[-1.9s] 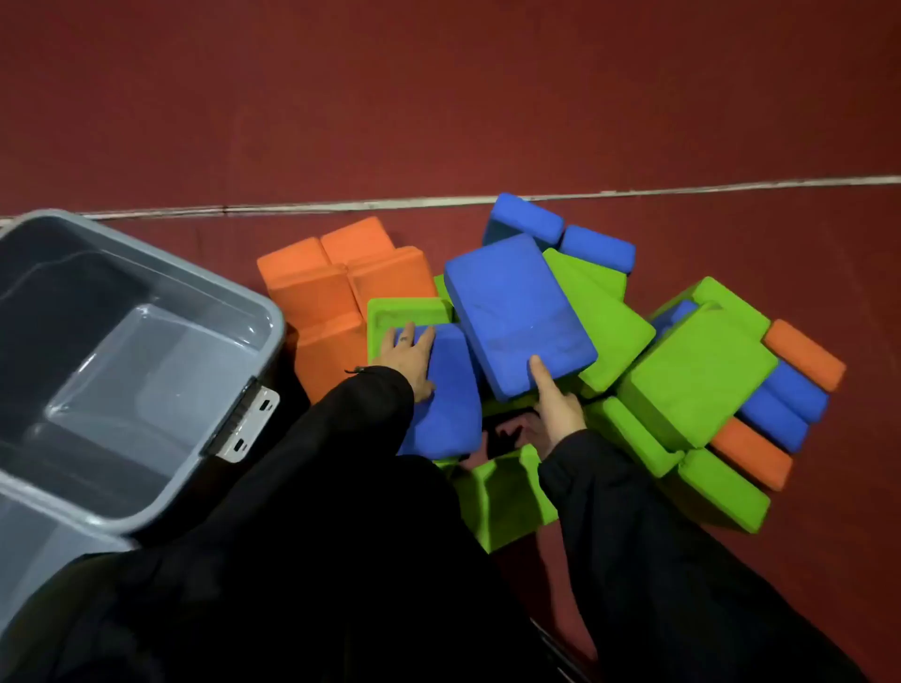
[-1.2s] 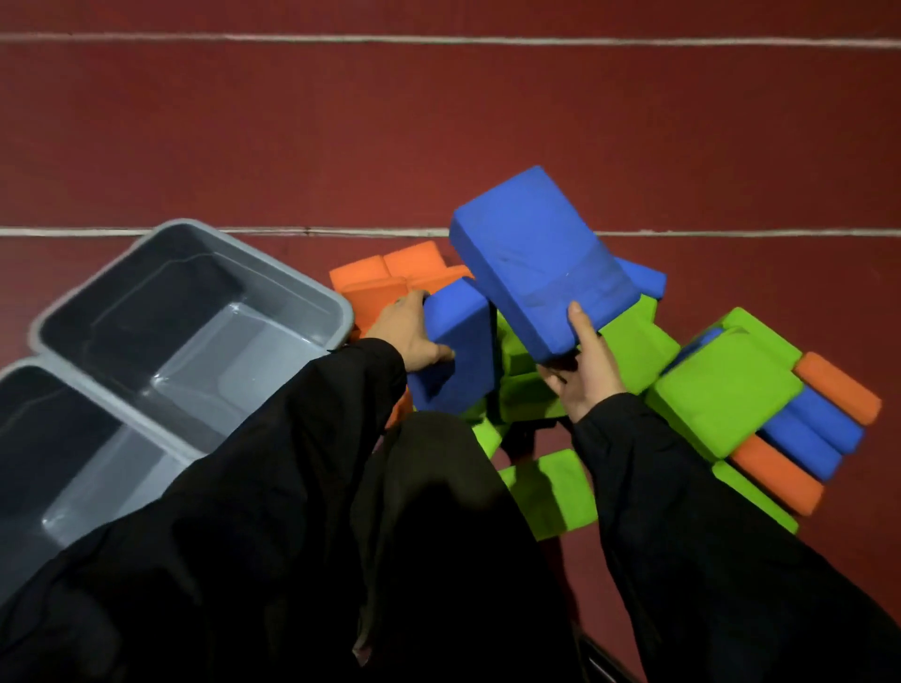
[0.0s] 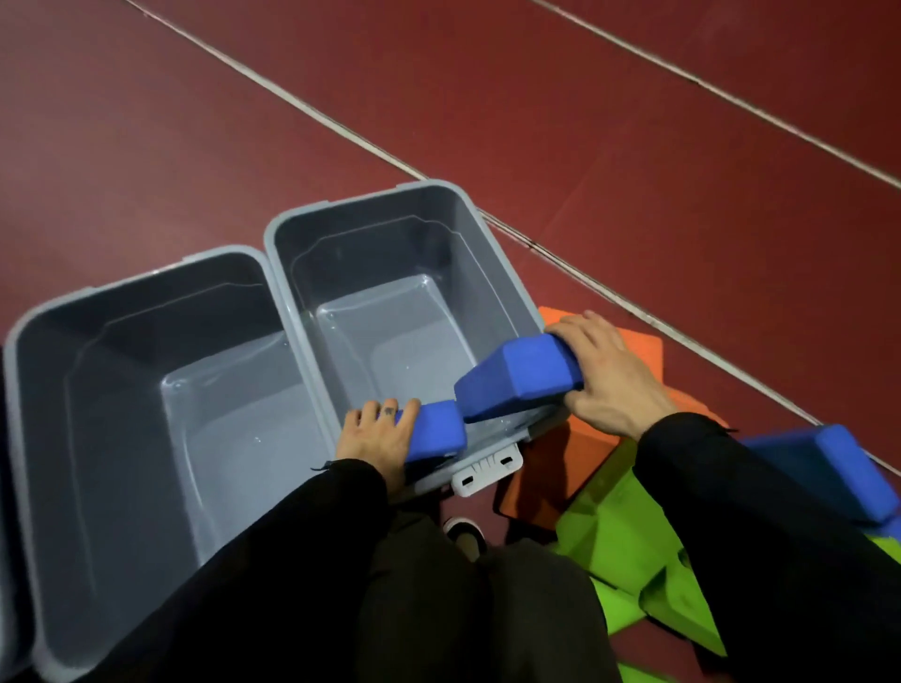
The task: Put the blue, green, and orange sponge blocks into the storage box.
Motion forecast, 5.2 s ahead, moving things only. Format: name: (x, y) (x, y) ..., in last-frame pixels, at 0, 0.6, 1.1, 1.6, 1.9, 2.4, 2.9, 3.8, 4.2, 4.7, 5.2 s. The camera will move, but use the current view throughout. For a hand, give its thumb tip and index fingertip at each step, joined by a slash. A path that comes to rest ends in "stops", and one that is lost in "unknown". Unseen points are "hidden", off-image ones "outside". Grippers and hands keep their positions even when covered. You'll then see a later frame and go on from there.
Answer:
blue sponge block: (427, 432) (429, 422) (434, 414) (438, 417) (443, 428) (425, 436) stops
blue sponge block: (518, 376) (493, 394) (482, 397) (473, 397) (485, 409) (494, 400) stops
green sponge block: (619, 521) (619, 521) (619, 521) (619, 521) (619, 521) (619, 521) (656, 526) (693, 566) (745, 542) (511, 341) (417, 361)
green sponge block: outside outside outside outside outside outside outside (879, 643) (890, 630) (864, 392) (498, 288)
left hand: (402, 462)/(410, 397) (412, 452)/(407, 392) (449, 413)/(428, 399) (448, 425)/(427, 385) (453, 440)/(432, 399) (539, 450)/(530, 415) (656, 548)/(686, 484) (700, 588)/(695, 505) (745, 560)/(725, 458) (502, 383)/(430, 297) (409, 402)/(382, 339)
right hand: (576, 397)/(550, 330) (529, 397)/(497, 351) (483, 416)/(485, 352) (455, 404)/(477, 357) (487, 411)/(490, 371) (638, 472)/(633, 451) (713, 675)/(707, 661) outside outside (836, 506)/(885, 491) (569, 333)/(565, 264)

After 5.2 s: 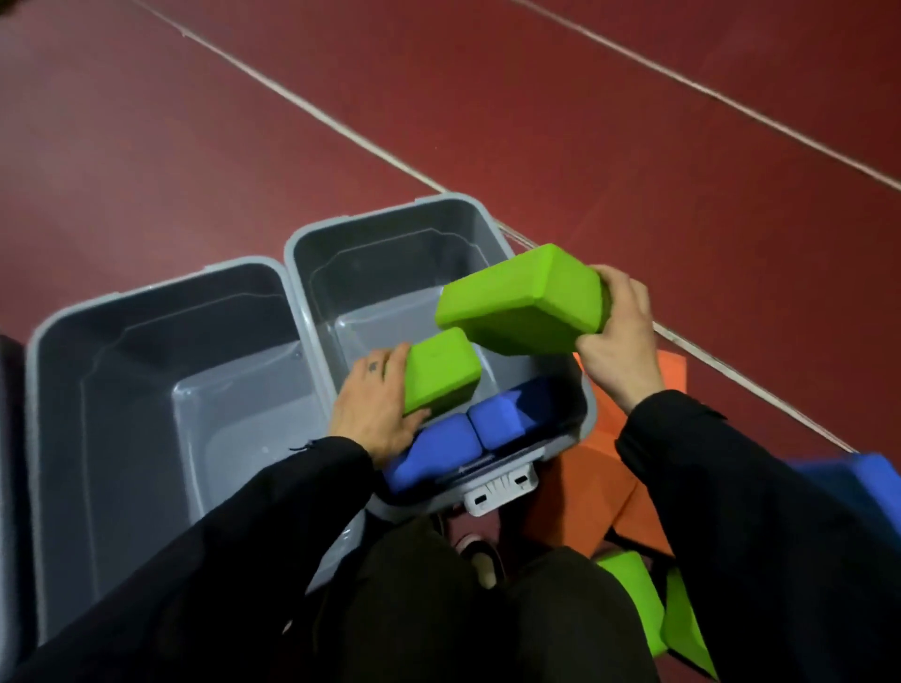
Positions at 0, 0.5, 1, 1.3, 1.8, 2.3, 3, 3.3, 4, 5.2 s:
green sponge block: (436, 373) (426, 391) (432, 393) (433, 406) (424, 407) (412, 410) stops
green sponge block: (521, 301) (484, 356) (481, 369) (490, 379) stops
orange sponge block: (580, 493) (580, 493) (580, 493) (580, 493) (580, 493) (580, 493) (603, 510) (635, 519) (445, 316) (416, 361)
orange sponge block: (648, 514) (648, 514) (648, 514) (648, 514) (648, 514) (648, 514) (705, 496) (771, 526) (656, 310) (473, 335)
left hand: (428, 414)/(402, 349) (414, 426)/(396, 381) (413, 420)/(412, 376) (464, 434)/(419, 391) (464, 431)/(437, 389) (607, 471)/(593, 443) (601, 511)/(597, 470) (635, 540)/(627, 456) (441, 331)/(368, 259) (436, 380)/(404, 335)
right hand: (594, 349)/(591, 278) (529, 358)/(495, 313) (506, 367)/(490, 324) (477, 404)/(492, 349) (492, 401)/(486, 375) (687, 489)/(689, 466) (692, 516)/(710, 461) (743, 546)/(773, 466) (693, 350)/(769, 262) (465, 363)/(465, 313)

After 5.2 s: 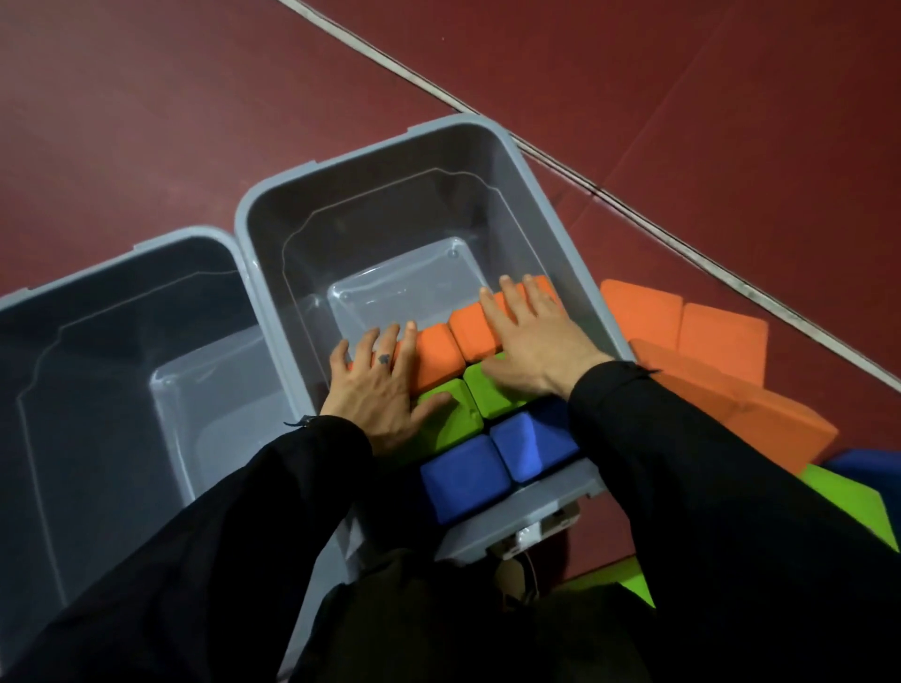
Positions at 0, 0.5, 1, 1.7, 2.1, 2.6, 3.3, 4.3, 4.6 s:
orange sponge block: (422, 358) (397, 367) stops
orange sponge block: (683, 377) (683, 377) (683, 377) (677, 441) (711, 474) (703, 456) (790, 554) (381, 251) (381, 277)
orange sponge block: (777, 425) (777, 425) (777, 425) (737, 465) (749, 505) (797, 548) (858, 589) (543, 198) (474, 194)
left hand: (447, 389)/(405, 324) (514, 438)/(494, 375) (711, 470)/(703, 416) (658, 426)/(660, 407) (669, 475)/(702, 429) (690, 466)/(717, 390) (797, 582)/(767, 500) (387, 311)/(333, 209) (381, 329)/(350, 242)
right hand: (486, 359)/(485, 288) (553, 403)/(542, 354) (831, 498)/(847, 451) (759, 467)/(776, 422) (780, 537)/(800, 466) (838, 622)/outside outside (597, 255)/(624, 107) (489, 213)/(459, 116)

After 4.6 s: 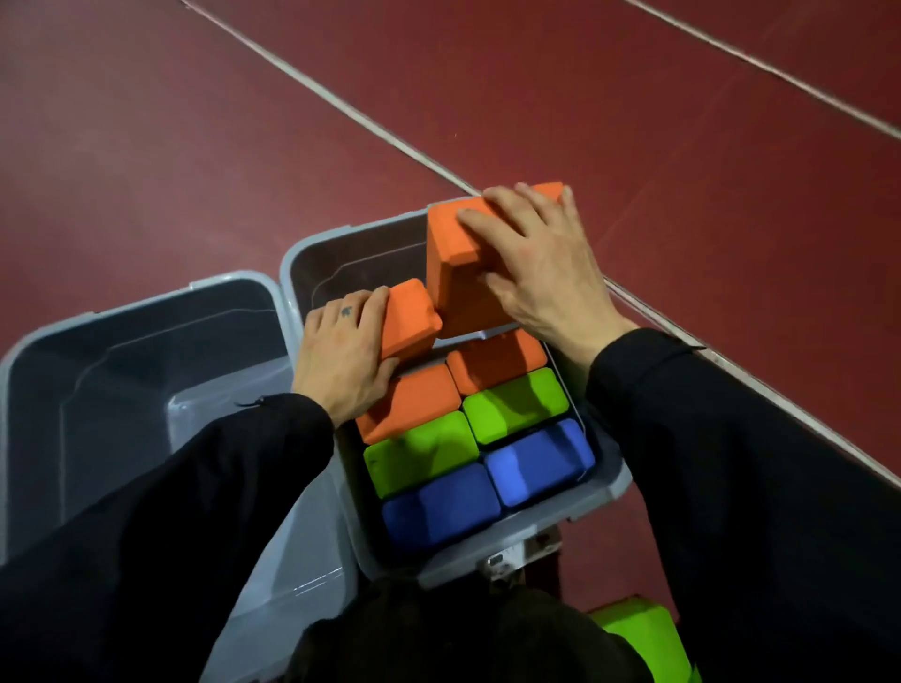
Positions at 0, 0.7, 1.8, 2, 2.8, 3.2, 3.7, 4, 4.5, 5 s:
orange sponge block: (401, 320) (407, 340) (388, 355) stops
orange sponge block: (479, 260) (481, 311) (472, 317) stops
orange sponge block: (617, 379) (617, 379) (617, 379) (617, 379) (611, 397) (629, 392) (657, 392) (764, 399) (548, 535) (342, 248)
orange sponge block: (689, 415) (689, 415) (689, 415) (689, 415) (686, 426) (707, 454) (721, 474) (848, 499) outside (541, 246)
left hand: (396, 362)/(379, 290) (406, 377)/(398, 311) (688, 499)/(661, 466) (707, 536)/(678, 515) (603, 435)/(566, 455) (622, 423)/(621, 438) (670, 433)/(643, 427) (768, 446)/(691, 443) (467, 638)/(350, 490) (325, 297)/(239, 194)
right hand: (490, 276)/(472, 207) (485, 337)/(465, 299) (721, 489)/(724, 453) (768, 557)/(772, 522) (677, 469)/(725, 484) (680, 491)/(721, 515) (692, 501)/(722, 536) (829, 535)/(850, 563) outside (630, 301)/(653, 199)

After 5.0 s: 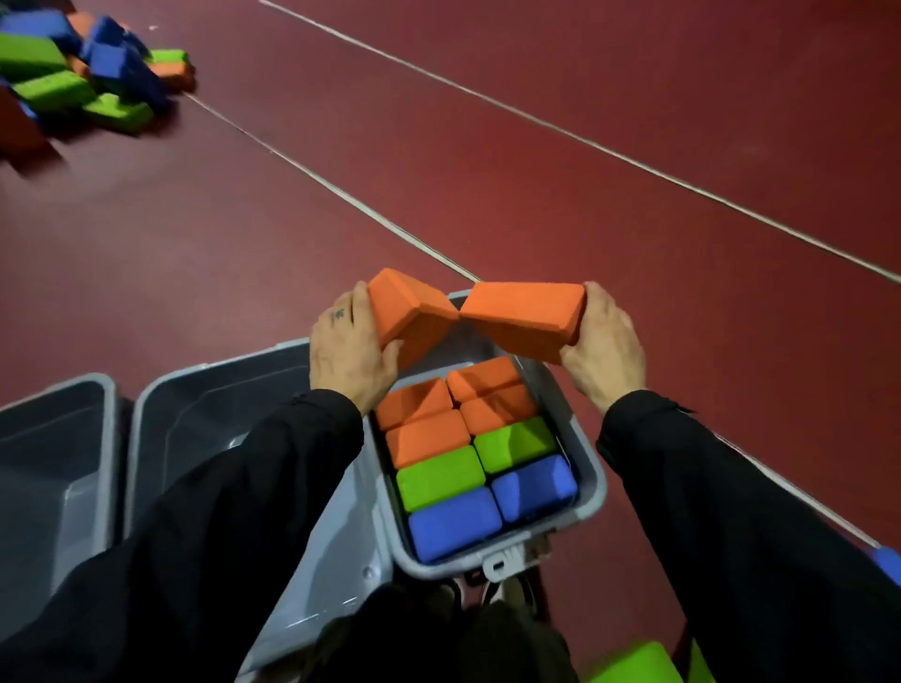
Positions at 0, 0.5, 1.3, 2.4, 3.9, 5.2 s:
orange sponge block: (410, 315) (424, 337) (409, 365) stops
orange sponge block: (525, 318) (492, 311) (473, 346) stops
left hand: (395, 344)/(356, 286) (419, 361)/(405, 314) (429, 376)/(419, 346) (478, 498)/(452, 459) (483, 522)/(473, 467) (440, 380)/(422, 349)
right hand: (577, 350)/(585, 292) (508, 326)/(480, 290) (462, 364)/(449, 332) (493, 461)/(512, 427) (496, 461)/(502, 430) (458, 376)/(466, 346)

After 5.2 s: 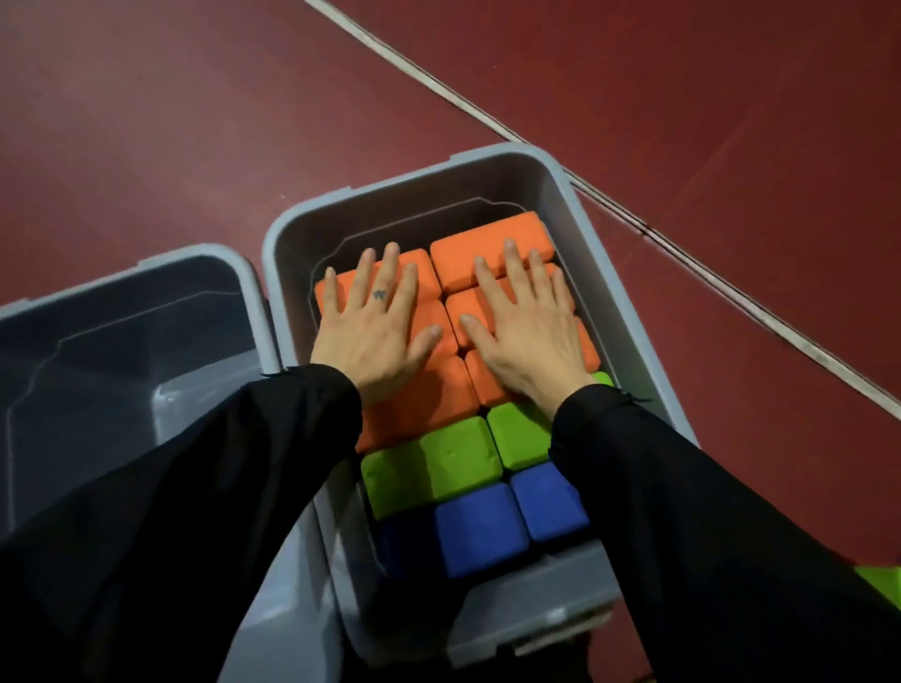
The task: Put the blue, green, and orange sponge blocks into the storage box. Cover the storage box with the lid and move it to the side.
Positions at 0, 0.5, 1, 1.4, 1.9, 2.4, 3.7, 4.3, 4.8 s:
left hand: (437, 324)/(407, 264) (439, 323)/(410, 270) (443, 340)/(411, 293) (455, 368)/(429, 318) (454, 413)/(443, 353) (399, 444)/(404, 409) (491, 562)/(465, 457) outside unknown
right hand: (469, 314)/(484, 257) (451, 304)/(469, 254) (457, 319)/(476, 269) (473, 380)/(489, 322) (462, 416)/(480, 345) (454, 446)/(441, 415) (485, 532)/(509, 441) outside unknown

